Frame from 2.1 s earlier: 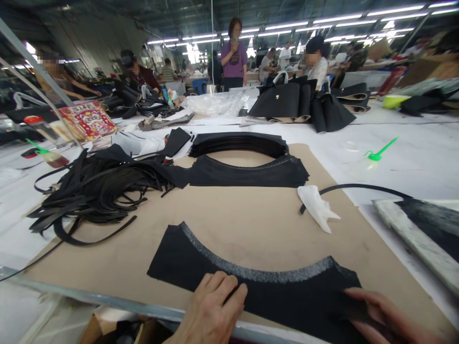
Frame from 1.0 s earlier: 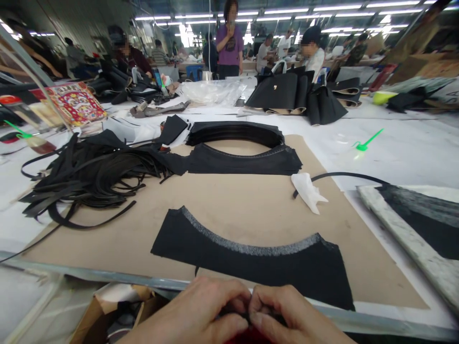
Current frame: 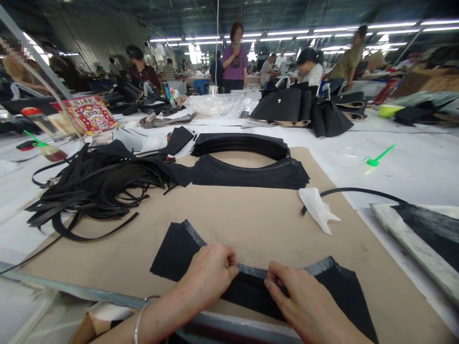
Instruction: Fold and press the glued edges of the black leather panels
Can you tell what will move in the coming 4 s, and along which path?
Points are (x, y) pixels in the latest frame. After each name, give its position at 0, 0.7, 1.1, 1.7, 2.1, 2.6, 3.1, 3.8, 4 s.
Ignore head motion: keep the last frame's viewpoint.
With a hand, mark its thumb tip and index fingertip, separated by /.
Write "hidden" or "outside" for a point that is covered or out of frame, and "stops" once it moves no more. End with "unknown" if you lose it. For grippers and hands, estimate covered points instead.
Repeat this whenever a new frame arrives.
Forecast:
thin black strip: (252, 280) (252, 277) (254, 277) (254, 277) (254, 277) (255, 276) (256, 277) (260, 277) (261, 278)
left hand: (232, 271)/(234, 275) (234, 270)/(235, 273) (236, 270)/(236, 273) (237, 270)/(235, 272) (237, 269)/(235, 272) (236, 270)/(235, 272) (235, 265)/(243, 260) (262, 292)/(283, 283) (260, 289)/(285, 283)
right hand: (271, 277)/(273, 295) (271, 274)/(272, 291) (275, 277)/(275, 292) (275, 276)/(274, 291) (274, 273)/(274, 289) (275, 276)/(275, 283) (278, 279)/(283, 273) (321, 283)/(324, 291) (319, 281)/(320, 289)

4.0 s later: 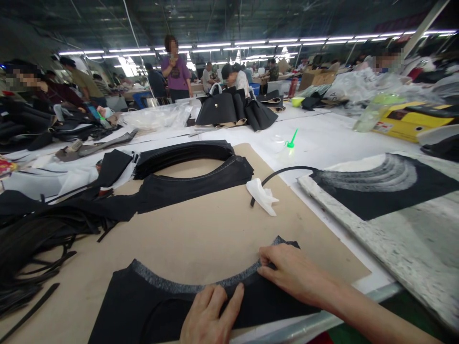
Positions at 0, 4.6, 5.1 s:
thin black strip: (219, 291) (190, 299) (190, 299)
left hand: (220, 304)/(241, 285) (146, 292)/(148, 288) (146, 292)/(144, 296)

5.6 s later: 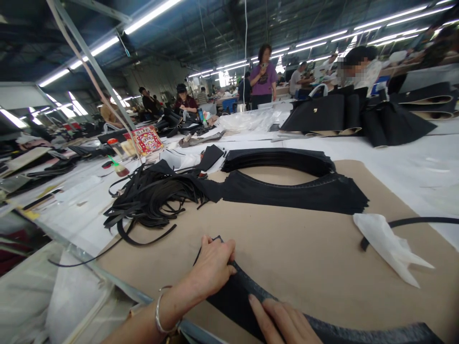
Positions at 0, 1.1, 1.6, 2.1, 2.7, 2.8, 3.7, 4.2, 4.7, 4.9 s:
curved black leather panel: (280, 329) (280, 329) (280, 329) (280, 329) (256, 311) (255, 310) (251, 307) (250, 305) (247, 303) (246, 302)
thin black strip: (264, 306) (247, 292) (243, 289) (242, 290) hidden hidden hidden hidden hidden hidden
left hand: (234, 271)/(231, 264) (220, 252)/(221, 246) (214, 251)/(223, 255) (209, 258)/(222, 254) (215, 250)/(223, 249) (215, 251)/(219, 250) (210, 245)/(219, 254) (202, 235)/(215, 243) (195, 245)/(213, 250) (194, 246)/(213, 249)

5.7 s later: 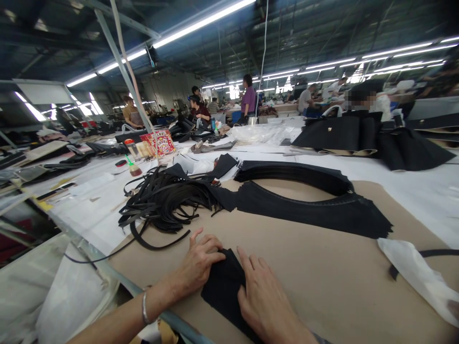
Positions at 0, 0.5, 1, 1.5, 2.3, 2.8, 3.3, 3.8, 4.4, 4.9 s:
curved black leather panel: (278, 333) outside outside outside outside outside outside outside outside outside
left hand: (211, 255)/(227, 260) (237, 274)/(252, 280) (243, 283)/(257, 291) (241, 284)/(258, 295) (242, 300)/(269, 304) (251, 310)/(274, 309) (250, 316)/(281, 318) outside/(304, 340) outside outside
right hand: (249, 285)/(238, 250) (262, 300)/(256, 289) (269, 304)/(259, 296) (273, 312)/(261, 306) (285, 323)/(271, 325) (299, 335)/(283, 337) outside outside outside outside

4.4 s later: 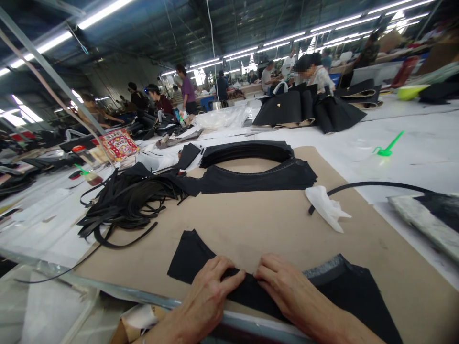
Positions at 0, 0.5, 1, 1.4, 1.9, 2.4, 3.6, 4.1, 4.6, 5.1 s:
curved black leather panel: (254, 294) (258, 297) (243, 297) (244, 296) (243, 294) (242, 293) (249, 295) (249, 295) (249, 293) (248, 291)
left hand: (226, 284)/(247, 275) (240, 293)/(256, 279) (226, 280)/(246, 271) (232, 289)/(249, 277) (234, 285)/(253, 277) (250, 301)/(272, 285) (274, 301)/(291, 294) (281, 304)/(300, 295) (288, 304)/(311, 292) (292, 303)/(314, 293)
right hand: (261, 280)/(255, 289) (266, 284)/(260, 292) (250, 278)/(244, 285) (262, 286)/(253, 292) (279, 294)/(273, 302) (279, 291)/(275, 299) (310, 297)/(311, 304) (318, 297)/(319, 301) (331, 299)/(325, 301) (335, 298)/(331, 299)

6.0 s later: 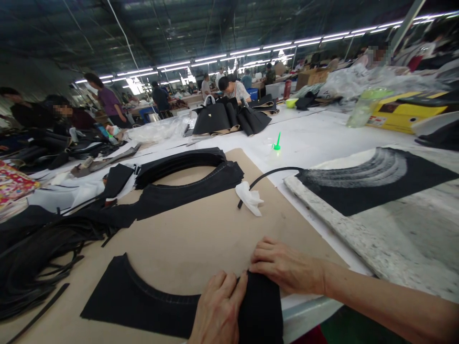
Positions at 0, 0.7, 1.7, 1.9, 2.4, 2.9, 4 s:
curved black leather panel: (176, 316) (173, 314) (173, 314) (174, 316) (178, 318) (176, 321) (169, 323)
left hand: (227, 300)/(246, 273) (230, 295)/(248, 272) (234, 292)/(249, 271) (236, 292)/(250, 270) (231, 286)/(244, 264) (250, 269)/(254, 269) (250, 267)/(259, 274)
right hand: (262, 275)/(251, 277) (265, 280)/(246, 273) (286, 269)/(257, 256) (285, 282)/(252, 268) (270, 272)/(260, 255) (274, 274)/(266, 272) (260, 272)/(258, 281)

